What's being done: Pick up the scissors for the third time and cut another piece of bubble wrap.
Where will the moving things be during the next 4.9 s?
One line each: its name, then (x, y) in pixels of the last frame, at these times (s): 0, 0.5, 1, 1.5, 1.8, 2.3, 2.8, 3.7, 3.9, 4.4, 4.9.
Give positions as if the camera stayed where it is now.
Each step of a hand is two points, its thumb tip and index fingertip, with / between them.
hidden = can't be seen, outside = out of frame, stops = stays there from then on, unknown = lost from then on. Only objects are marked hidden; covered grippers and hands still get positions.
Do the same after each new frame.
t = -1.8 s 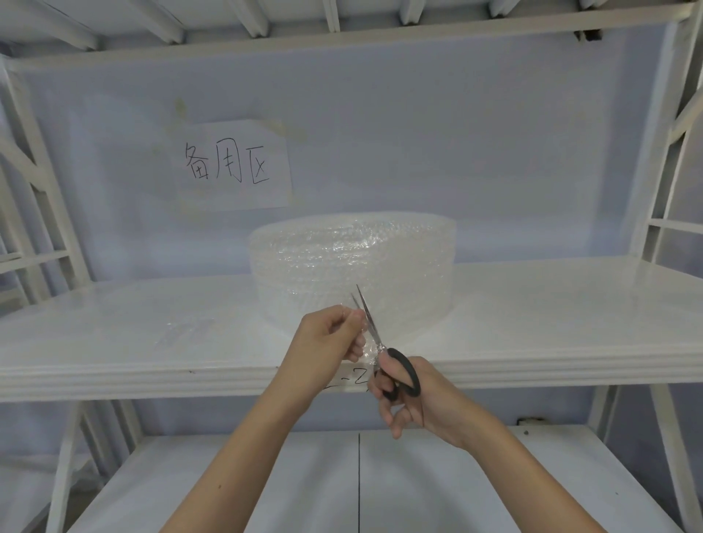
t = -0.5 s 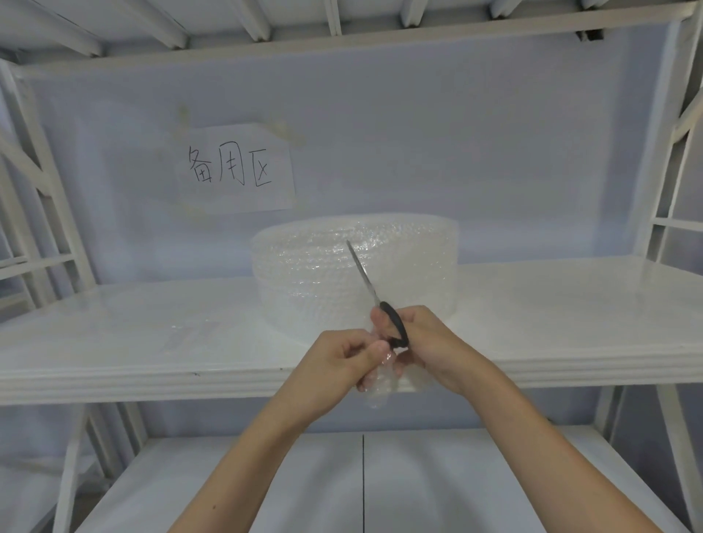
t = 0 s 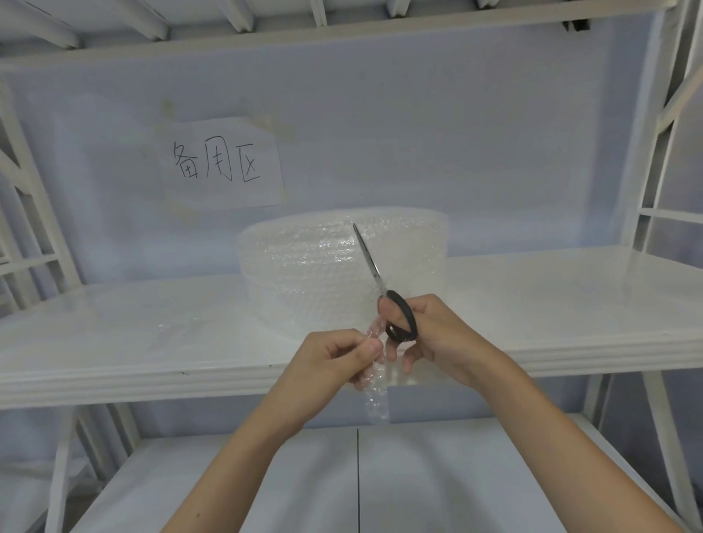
black-handled scissors: (386, 295) (404, 380) (395, 353) (408, 362) (386, 324) (380, 335) (372, 318) (378, 319) (373, 312) (368, 311) (359, 301)
small bubble wrap piece: (377, 376) (334, 348) (339, 355) (332, 339) (340, 354) (335, 348) (342, 360) (329, 351) (334, 357) (342, 362) (344, 366)
left hand: (379, 341)/(387, 366) (327, 303)/(327, 340) (333, 310)/(330, 354) (321, 297)/(321, 333) (337, 307)/(350, 347) (329, 296)/(347, 334) (337, 308)/(353, 347) (324, 301)/(344, 342) (328, 304)/(349, 344) (338, 310)/(359, 346) (344, 315)/(359, 357)
right hand: (369, 300)/(367, 336) (401, 387)/(422, 428) (392, 360)/(404, 402) (418, 380)/(422, 419) (394, 328)/(395, 379) (382, 338)/(393, 384) (377, 318)/(384, 367) (388, 315)/(389, 372) (383, 308)/(384, 365) (368, 313)/(379, 359) (352, 299)/(371, 345)

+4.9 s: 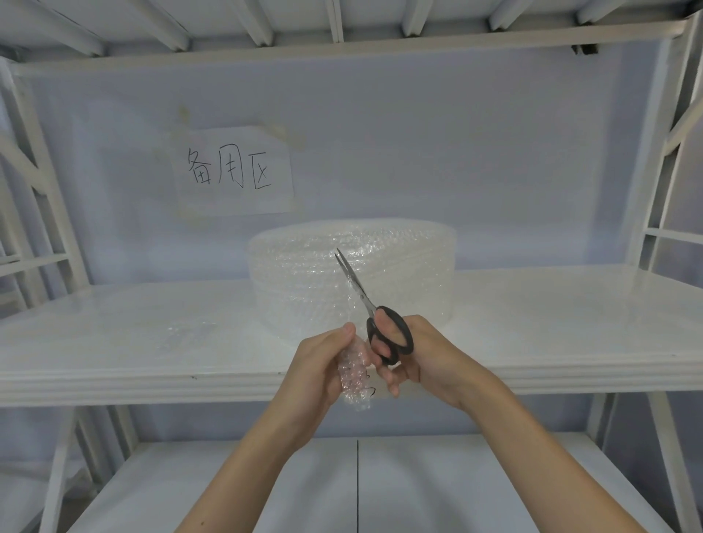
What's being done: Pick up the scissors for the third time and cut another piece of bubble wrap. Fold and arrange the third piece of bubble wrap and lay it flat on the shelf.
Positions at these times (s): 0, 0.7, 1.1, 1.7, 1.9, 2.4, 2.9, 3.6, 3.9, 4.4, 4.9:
black-handled scissors: (372, 312) (467, 272) (492, 299) (484, 324) stops
small bubble wrap piece: (357, 376) (328, 372) (296, 353) (309, 357) (313, 358) (304, 358) (295, 360) (252, 355) (227, 342) (180, 338) (173, 335)
left hand: (357, 325)/(373, 367) (321, 335)/(342, 350) (306, 328)/(295, 329) (311, 323)/(315, 324) (312, 328)/(320, 325) (295, 339)/(300, 326) (281, 347)/(298, 330) (246, 345)/(245, 336) (224, 338)/(219, 328) (131, 311)/(132, 307) (117, 310)/(127, 310)
right hand: (367, 310)/(384, 356) (435, 281)/(425, 286) (477, 306)/(491, 339) (387, 307)/(389, 325) (311, 337)/(311, 333) (310, 332)/(307, 337) (303, 327)/(299, 330) (256, 330)/(253, 327) (227, 315)/(227, 307) (221, 320)/(223, 305) (212, 323)/(220, 312)

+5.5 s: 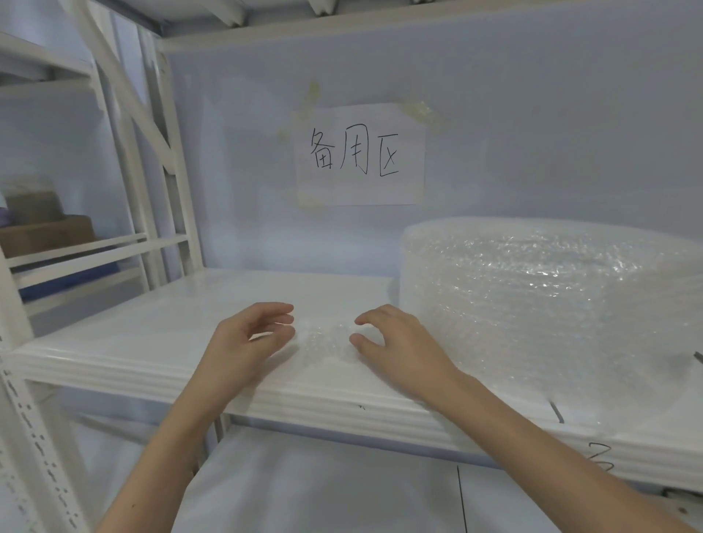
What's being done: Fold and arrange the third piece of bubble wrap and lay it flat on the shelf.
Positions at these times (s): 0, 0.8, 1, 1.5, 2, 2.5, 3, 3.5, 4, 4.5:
left hand: (288, 329)/(293, 309) (317, 348)/(321, 331) (311, 345)/(316, 330) (311, 307)/(326, 324) (313, 301)/(331, 323) (311, 298)/(331, 316) (315, 315)/(327, 314) (310, 304)/(330, 319) (310, 304)/(331, 322) (302, 299)/(321, 324)
right hand: (355, 331)/(355, 318) (343, 350)/(354, 323) (344, 352)/(354, 327) (357, 322)/(378, 356) (363, 315)/(361, 342) (361, 317)/(356, 337) (334, 362)/(352, 323) (333, 362)/(345, 325) (334, 364)/(342, 313) (334, 362)/(353, 306)

